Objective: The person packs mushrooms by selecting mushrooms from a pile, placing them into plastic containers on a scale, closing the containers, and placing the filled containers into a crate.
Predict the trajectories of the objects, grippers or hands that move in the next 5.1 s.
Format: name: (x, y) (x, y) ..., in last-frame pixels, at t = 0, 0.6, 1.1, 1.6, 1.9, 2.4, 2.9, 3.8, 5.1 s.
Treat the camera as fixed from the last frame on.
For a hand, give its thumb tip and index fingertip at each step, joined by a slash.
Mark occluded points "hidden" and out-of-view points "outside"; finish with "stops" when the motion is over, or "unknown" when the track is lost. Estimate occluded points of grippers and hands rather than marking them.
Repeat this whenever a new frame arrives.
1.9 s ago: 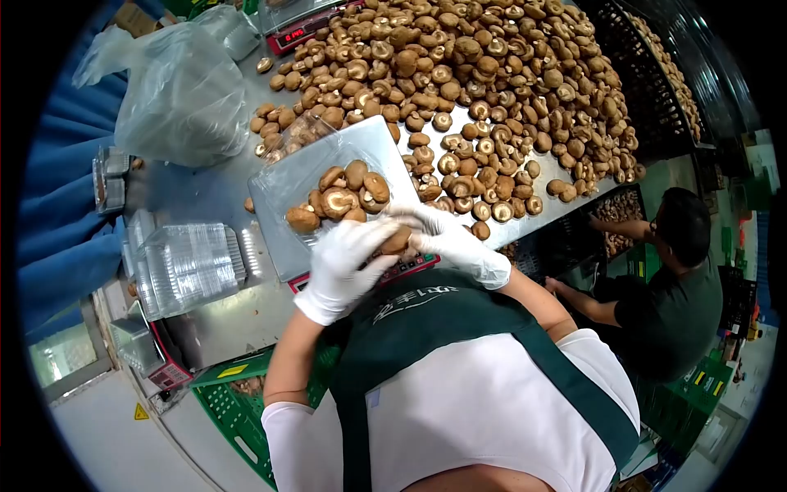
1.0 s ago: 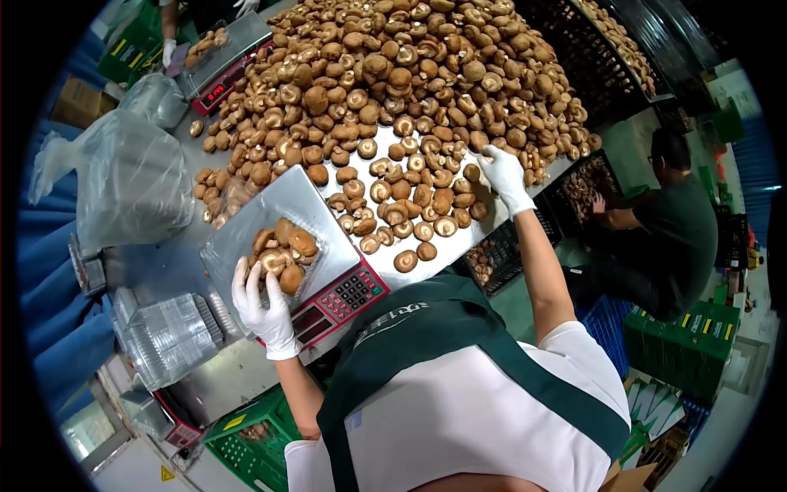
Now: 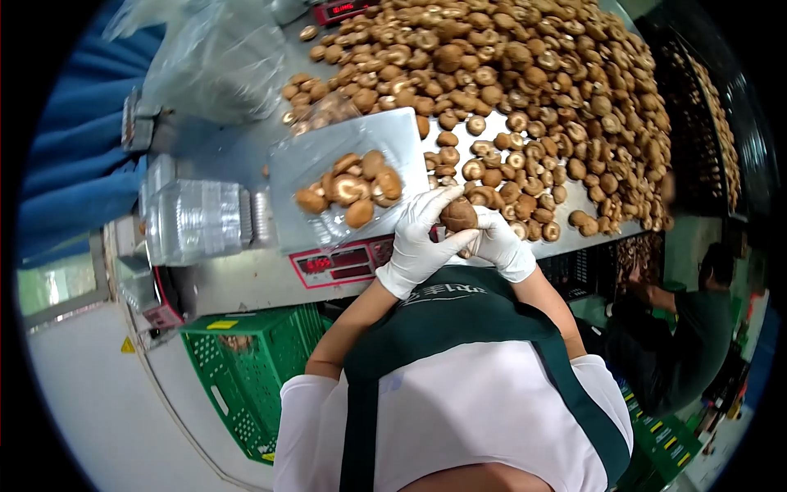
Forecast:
clear plastic clamshell container: (346, 188) (346, 188) (346, 188) (332, 194) (357, 188) (358, 190) (353, 214) (240, 381) hidden
clear plastic clamshell container: hidden hidden hidden hidden hidden hidden hidden (179, 233) (198, 219)
large brown shiitake mushroom: (459, 215) (382, 220) (380, 186) (380, 186) (386, 183) (391, 187) hidden hidden hidden
left hand: (470, 235)/(456, 189) (325, 224)/(319, 197) (237, 200)/(241, 193) (232, 167)/(236, 156) (320, 240)/(304, 227) (328, 253)/(325, 246) (319, 290)/(307, 284) (224, 393)/(230, 394) (185, 224)/(184, 217)
right hand: (473, 217)/(447, 219) (381, 247)/(377, 204) (393, 191)/(385, 175) (437, 165)/(439, 151) (411, 175)/(416, 160) (409, 196)/(410, 191) (403, 237)/(402, 224) (317, 335)/(313, 327) (384, 294)/(386, 284)

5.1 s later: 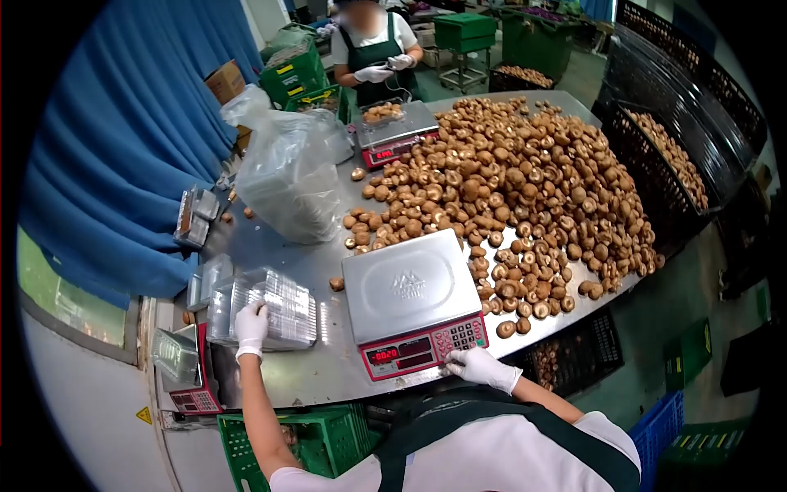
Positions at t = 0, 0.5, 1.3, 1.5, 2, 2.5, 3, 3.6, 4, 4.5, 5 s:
clear plastic clamshell container: (273, 307) (233, 287) (403, 290) (414, 283) (400, 291) stops
handful of four mushrooms: hidden hidden hidden hidden (550, 298) (540, 301) (536, 291) (527, 284) (531, 287) (503, 277) (399, 286)
left hand: (264, 307)/(261, 302) (220, 291)/(214, 288) (432, 317)/(427, 303) (452, 294)/(447, 276) (555, 271)/(559, 281) (551, 282)/(551, 276) (547, 269)/(544, 269) (515, 258)/(539, 266) (520, 258)/(537, 263) (486, 250)/(508, 253) (390, 277)/(384, 271)
right hand: (448, 368)/(447, 362) (490, 335)/(488, 329) (560, 303)/(559, 302) (590, 297)/(594, 286) (578, 279)/(576, 266) (570, 260)/(570, 246) (545, 244)/(543, 236) (562, 241)/(559, 231) (558, 259)/(554, 258) (570, 260)/(568, 259) (559, 257)/(558, 251)

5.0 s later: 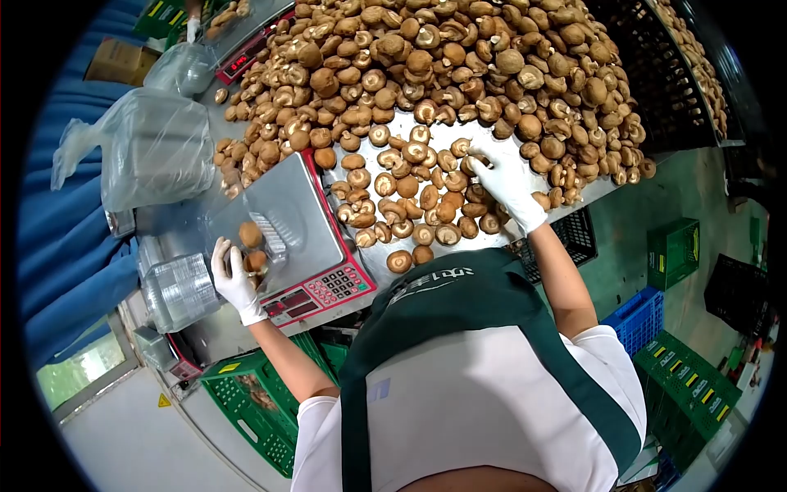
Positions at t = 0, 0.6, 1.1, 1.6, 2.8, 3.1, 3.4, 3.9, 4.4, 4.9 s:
cluster of small mushrooms: (424, 199) (424, 199) (424, 199) (424, 199) (435, 196) (431, 204) (432, 203) (426, 206) (446, 222) (508, 245)
left hand: (233, 250)/(229, 243) (426, 223)/(420, 188) (402, 202)/(384, 177) (412, 255)/(402, 211) (403, 201)/(376, 171) (405, 222)/(395, 192) (394, 242)/(383, 216) (417, 257)/(370, 210) (425, 262)/(401, 208) (477, 257)/(482, 205)
right hand: (472, 164)/(473, 152) (463, 172)/(471, 153) (493, 164)/(494, 151) (466, 161)/(473, 147) (475, 165)/(482, 150) (439, 173)/(442, 137) (460, 181)/(458, 156) (390, 165)/(390, 133) (416, 197)/(405, 173) (496, 218)/(498, 194)

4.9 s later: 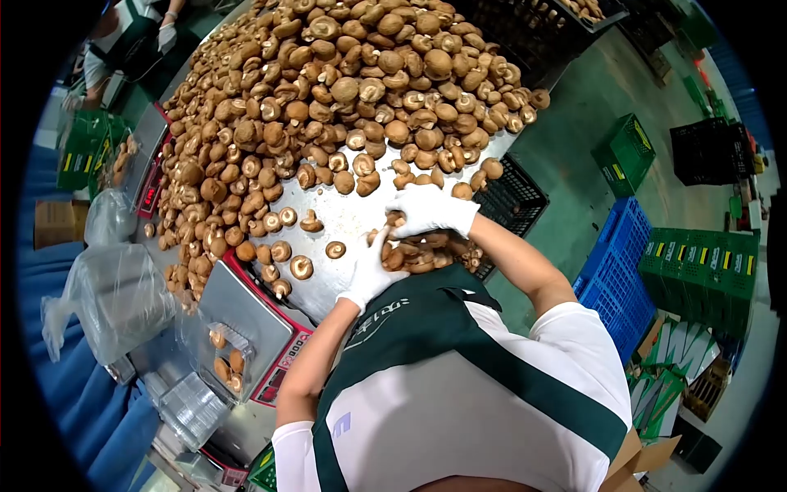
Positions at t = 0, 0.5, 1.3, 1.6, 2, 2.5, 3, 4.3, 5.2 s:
cluster of small mushrooms: (424, 251) (471, 236) hidden hidden hidden hidden hidden hidden hidden
handful of small mushrooms: hidden hidden (322, 161) (322, 161) (322, 161) (298, 155) (295, 172) (485, 223) hidden
left hand: (405, 275)/(385, 227) (426, 222)/(416, 190) (400, 232)/(404, 219) (353, 202)/(327, 176) (344, 206)/(329, 195) (347, 163)/(301, 155) (332, 178)/(318, 169) (469, 230)/(465, 208) (419, 108)/(421, 66)
right hand: (397, 235)/(393, 211) (485, 190)/(486, 175) (454, 212)/(452, 202) (450, 194)/(452, 177) (382, 230)/(373, 219) (378, 250)/(364, 227) (374, 230)/(365, 216) (487, 212)/(487, 193) (415, 49)/(445, 35)

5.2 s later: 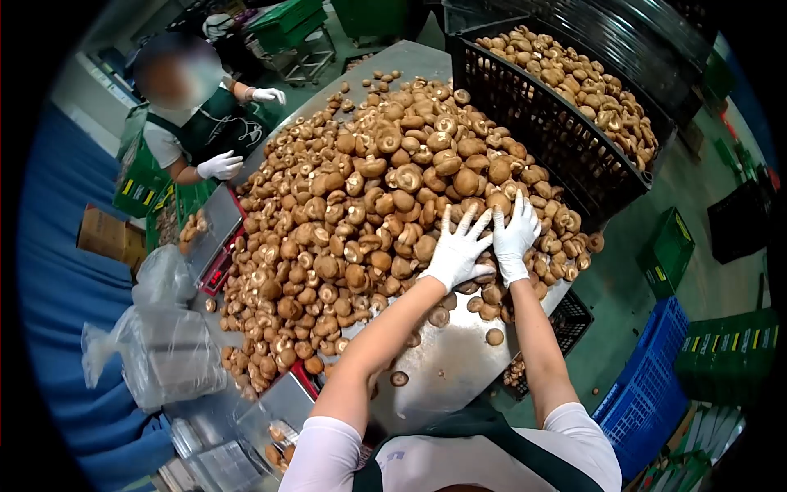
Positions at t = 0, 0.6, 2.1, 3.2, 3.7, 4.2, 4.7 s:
large heap of mushrooms: (387, 203) (398, 190) (437, 205) (421, 210) (432, 205) (405, 220) (394, 260)
left hand: (491, 271)/(497, 229) (472, 195)/(466, 155) (557, 283)/(566, 252) (477, 312)/(481, 288) (495, 255)/(499, 227) (384, 336)/(377, 319) (430, 382)/(424, 353)
right hand: (492, 207)/(519, 191) (463, 142)/(483, 127) (586, 245)/(593, 242) (532, 237)/(541, 221) (518, 237)/(533, 218) (374, 296)/(372, 275) (546, 268)/(549, 256)

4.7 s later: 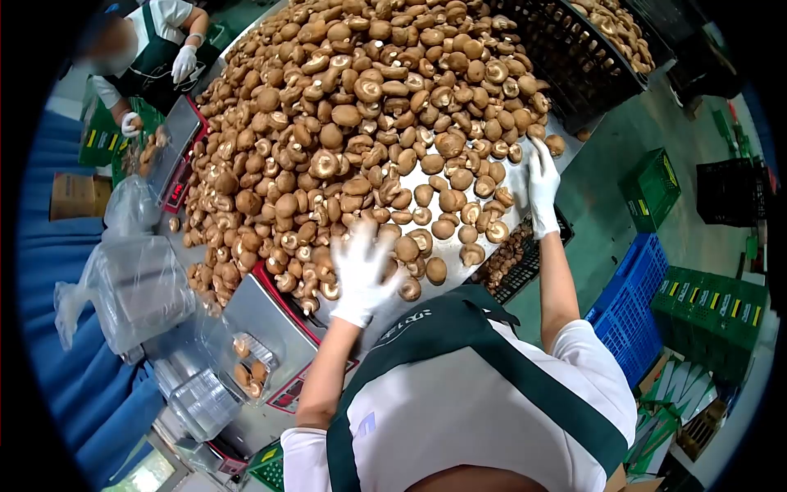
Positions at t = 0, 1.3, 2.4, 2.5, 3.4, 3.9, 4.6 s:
large heap of mushrooms: (357, 129) (342, 157) (339, 130) stops
handful of brown mushrooms: hidden hidden (430, 270) (410, 259) (389, 223) (409, 184) (389, 220)
handful of brown mushrooms: hidden hidden (468, 188) (468, 188) (471, 202) (487, 192) (494, 181)
left hand: (400, 272)/(391, 235) (379, 287)/(346, 255) (438, 279)/(435, 254) (408, 265)/(411, 241) (403, 228)/(403, 219) (412, 183)/(406, 176) (378, 208)/(383, 198)
right hand: (530, 153)/(533, 141) (450, 231)/(449, 205) (481, 193)/(469, 173) (476, 192)/(462, 172) (469, 222)/(471, 201) (480, 197)/(475, 176) (503, 177)/(492, 166)

